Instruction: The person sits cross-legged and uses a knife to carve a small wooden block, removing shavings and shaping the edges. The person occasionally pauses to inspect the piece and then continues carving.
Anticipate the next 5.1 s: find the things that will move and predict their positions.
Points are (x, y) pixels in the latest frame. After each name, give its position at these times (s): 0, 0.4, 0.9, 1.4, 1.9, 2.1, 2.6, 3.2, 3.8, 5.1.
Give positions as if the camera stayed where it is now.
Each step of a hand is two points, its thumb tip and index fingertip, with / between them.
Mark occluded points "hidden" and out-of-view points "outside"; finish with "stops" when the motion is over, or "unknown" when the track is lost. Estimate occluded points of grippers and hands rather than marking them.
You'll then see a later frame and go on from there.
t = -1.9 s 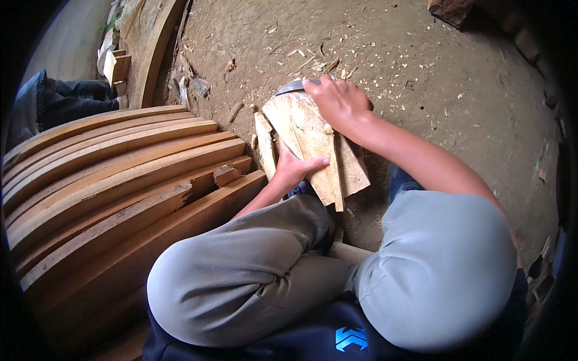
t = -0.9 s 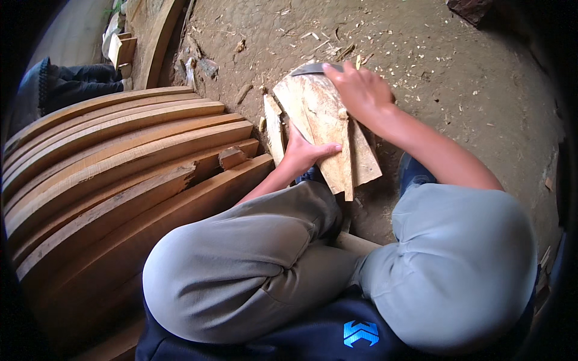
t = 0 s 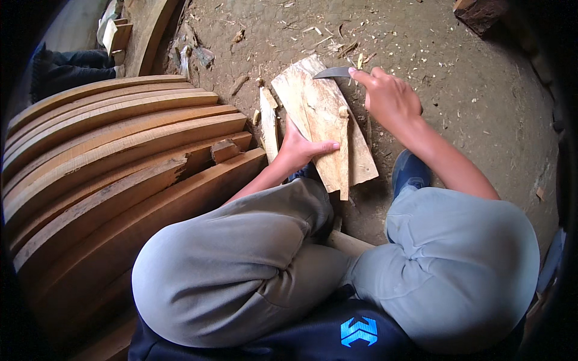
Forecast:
knife with curved blade: (349, 72) (330, 67) (342, 74) (327, 65) (331, 67) (330, 68) (341, 67) (324, 62) (329, 59) (333, 58)
right hand: (376, 89)/(356, 72) (359, 82)/(336, 66) (369, 88)/(346, 73) (357, 77)/(333, 63) (359, 80)/(337, 67) (358, 82)/(336, 67) (366, 78)/(344, 67) (354, 73)/(336, 65) (355, 73)/(333, 60) (359, 74)/(338, 61)

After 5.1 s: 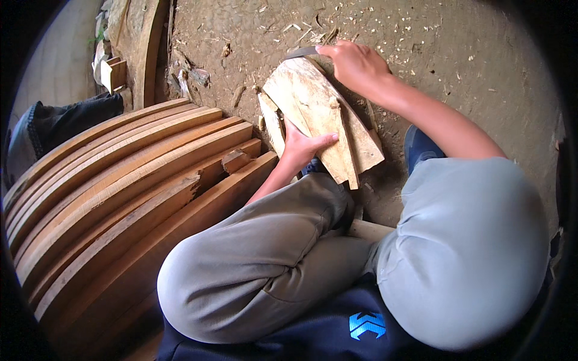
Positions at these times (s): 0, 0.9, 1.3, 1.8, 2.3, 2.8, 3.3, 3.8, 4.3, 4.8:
knife with curved blade: (316, 51) (326, 60) (325, 60) (327, 67) (310, 53) (323, 46) (320, 51) (325, 55) (328, 58) (324, 58)
right hand: (346, 60)/(322, 52) (355, 70)/(334, 60) (354, 71)/(332, 60) (354, 77)/(334, 64) (340, 59)/(315, 51) (347, 55)/(332, 47) (346, 58)/(327, 51) (346, 61)/(332, 55) (355, 66)/(335, 56) (353, 67)/(331, 58)

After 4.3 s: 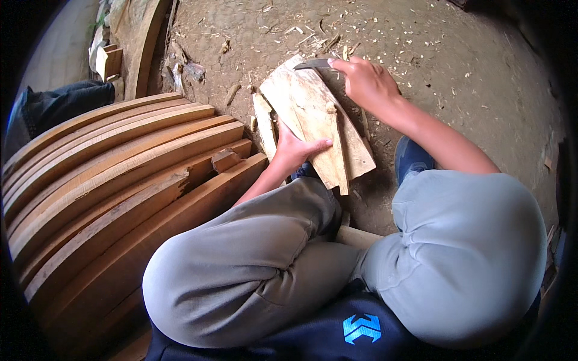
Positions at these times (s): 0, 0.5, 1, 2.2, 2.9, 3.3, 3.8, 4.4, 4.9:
knife with curved blade: (328, 63) (323, 63) (316, 53) (340, 73) (320, 62) (323, 68) (324, 59) (332, 73) (319, 56)
right hand: (353, 73)/(335, 62) (351, 74)/(330, 64) (340, 62)/(323, 54) (356, 83)/(343, 75) (343, 73)/(328, 66) (345, 78)/(330, 69) (347, 69)/(329, 58) (344, 81)/(336, 75) (329, 63)/(322, 60)

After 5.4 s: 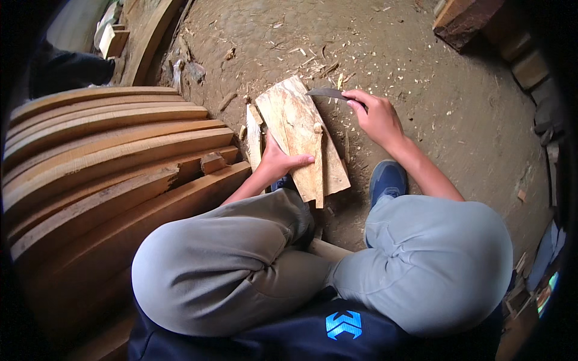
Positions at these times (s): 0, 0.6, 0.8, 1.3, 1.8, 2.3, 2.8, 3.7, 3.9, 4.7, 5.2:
knife with curved blade: (341, 95) (343, 112) (372, 105) (342, 106) (366, 94) (364, 110) (357, 111) (339, 115) (335, 117) (341, 128) (336, 120)
right hand: (351, 101)/(346, 93) (347, 108)/(346, 111) (374, 106)/(372, 104) (356, 108)/(346, 101) (369, 100)/(368, 90) (358, 118)/(363, 102) (354, 120)/(356, 108) (349, 124)/(344, 115) (345, 126)/(342, 119) (349, 138)/(344, 129) (345, 131)/(340, 122)

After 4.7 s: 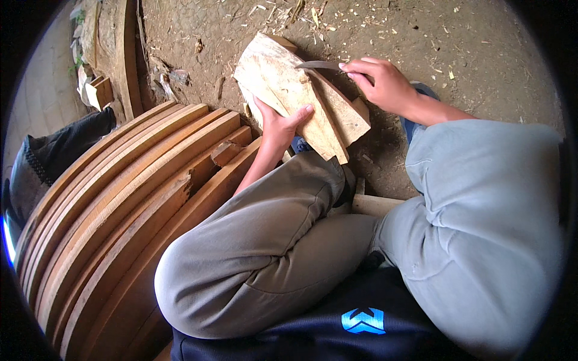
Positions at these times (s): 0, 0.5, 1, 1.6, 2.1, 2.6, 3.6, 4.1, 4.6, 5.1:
knife with curved blade: (338, 66) (328, 60) (333, 60) (336, 41) (332, 45) (335, 45) (324, 59) (326, 48) (334, 61) (329, 63)
thin wooden strip with a knot: (324, 119) (324, 118) (325, 119) (330, 121) (330, 120) (330, 120) (331, 119) (332, 120) (331, 121) (339, 135)
left hand: (311, 107)/(265, 85) (311, 106)/(266, 85) (313, 106)/(270, 84) (325, 110)/(275, 77) (322, 108)/(274, 77) (323, 109)/(275, 78) (322, 106)/(277, 76) (323, 108)/(279, 78) (323, 109)/(280, 76) (321, 122)/(282, 81)
right hand: (351, 73)/(342, 65) (344, 68)/(334, 60) (346, 65)/(339, 60) (339, 39)/(342, 37) (337, 42)/(336, 38) (341, 43)/(338, 39) (321, 60)/(331, 66) (330, 46)/(331, 44) (341, 56)/(345, 56) (335, 60)/(338, 60)

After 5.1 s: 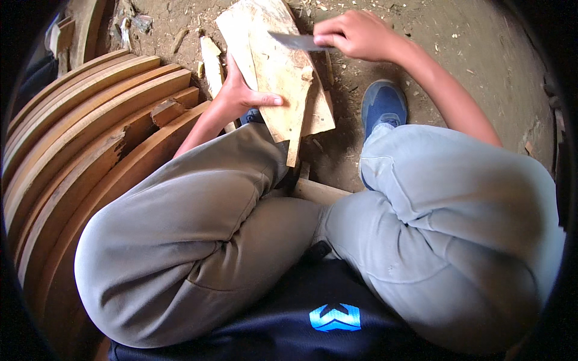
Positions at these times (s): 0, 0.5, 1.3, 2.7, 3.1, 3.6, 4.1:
knife with curved blade: (313, 42) (318, 36) (330, 60) (334, 97) (334, 78) (331, 65) (342, 137)
pale wooden board: (274, 63) (276, 64) (276, 65) (279, 68) (280, 69) stops
thin wooden strip with a knot: (299, 117) (303, 127) (321, 134) (329, 162) stops
left hand: (284, 100)/(254, 47) (272, 101)/(253, 49) (269, 99)/(257, 50) (269, 102)/(256, 49) (269, 99)/(258, 49) (258, 45)/(245, 30) (261, 46)/(255, 36)
right hand: (322, 41)/(323, 42) (327, 35)/(330, 38) (344, 55)/(345, 58) (347, 84)/(354, 88) (344, 77)/(346, 78) (341, 75)/(342, 74) (355, 128)/(362, 124)

